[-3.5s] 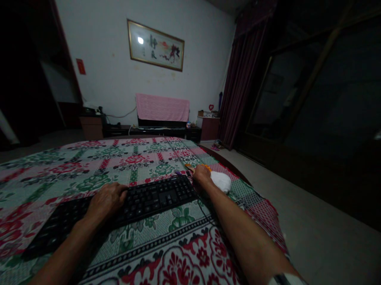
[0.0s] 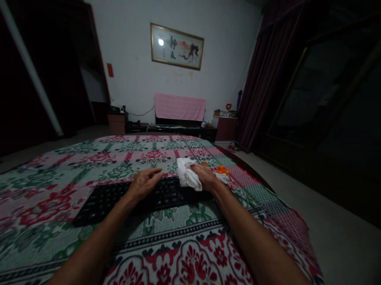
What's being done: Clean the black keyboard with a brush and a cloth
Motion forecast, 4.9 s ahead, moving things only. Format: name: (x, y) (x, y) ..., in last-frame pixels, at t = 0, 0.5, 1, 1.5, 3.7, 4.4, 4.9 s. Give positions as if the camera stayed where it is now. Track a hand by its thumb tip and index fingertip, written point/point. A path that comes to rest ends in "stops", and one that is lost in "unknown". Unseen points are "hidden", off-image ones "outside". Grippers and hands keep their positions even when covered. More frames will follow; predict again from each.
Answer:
white cloth: (189, 174) (167, 179) (169, 176) (168, 176) (137, 179) (140, 184) (137, 177)
black keyboard: (149, 197) (149, 197) (149, 197) (149, 197) (160, 196) (160, 205) (168, 206)
left hand: (161, 175)/(162, 172) (164, 177)/(164, 183) (160, 174)/(160, 181) (154, 168)/(156, 163) (110, 180)/(108, 188) (109, 193)/(102, 196) (109, 192)/(111, 191)
right hand: (188, 165)/(185, 170) (165, 181)/(165, 170) (174, 173)/(172, 173) (173, 172)/(171, 173) (151, 179)/(138, 181) (153, 185)/(147, 188) (150, 178)/(141, 180)

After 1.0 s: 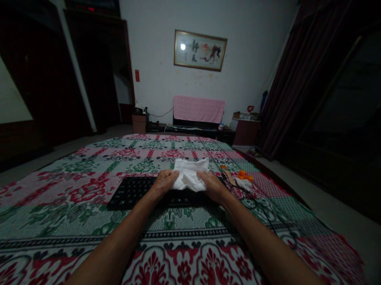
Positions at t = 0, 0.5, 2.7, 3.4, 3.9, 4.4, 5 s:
white cloth: (190, 175) (189, 175) (160, 175) (163, 180) (160, 173) (147, 184) (124, 186)
black keyboard: (171, 192) (171, 192) (179, 194) (179, 203) (187, 206) stops
left hand: (181, 173)/(181, 180) (176, 166)/(177, 162) (136, 173)/(134, 180) (135, 184)/(129, 186) (136, 183)/(137, 183) (132, 187)/(137, 183) (131, 185)/(136, 182)
right hand: (195, 173)/(193, 173) (194, 172)/(191, 173) (172, 177)/(160, 177) (173, 182)/(168, 185) (171, 175)/(163, 176) (155, 185)/(153, 191) (128, 189)/(127, 189)

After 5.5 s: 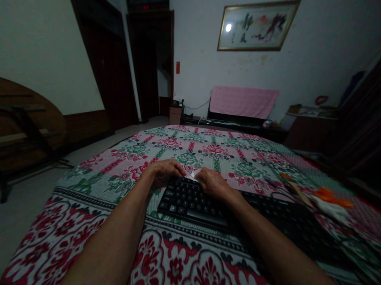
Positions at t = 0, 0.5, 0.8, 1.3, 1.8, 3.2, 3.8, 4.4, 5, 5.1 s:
white cloth: (195, 174) (194, 174) (191, 170) (185, 179) (181, 177) (182, 181) (177, 177) (175, 178) (178, 173) (174, 172)
left hand: (182, 179)/(185, 177) (176, 178)/(174, 170) (169, 178)/(172, 172) (169, 178)/(171, 170) (167, 178)/(172, 171) stops
right hand: (202, 179)/(198, 183) (202, 180)/(195, 181) (199, 177)/(190, 172) (192, 182)/(185, 182) (189, 180)/(180, 178) (193, 184)/(182, 177) (186, 181)/(176, 176) (184, 179)/(174, 176) (186, 173)/(178, 171) (183, 173)/(174, 171)

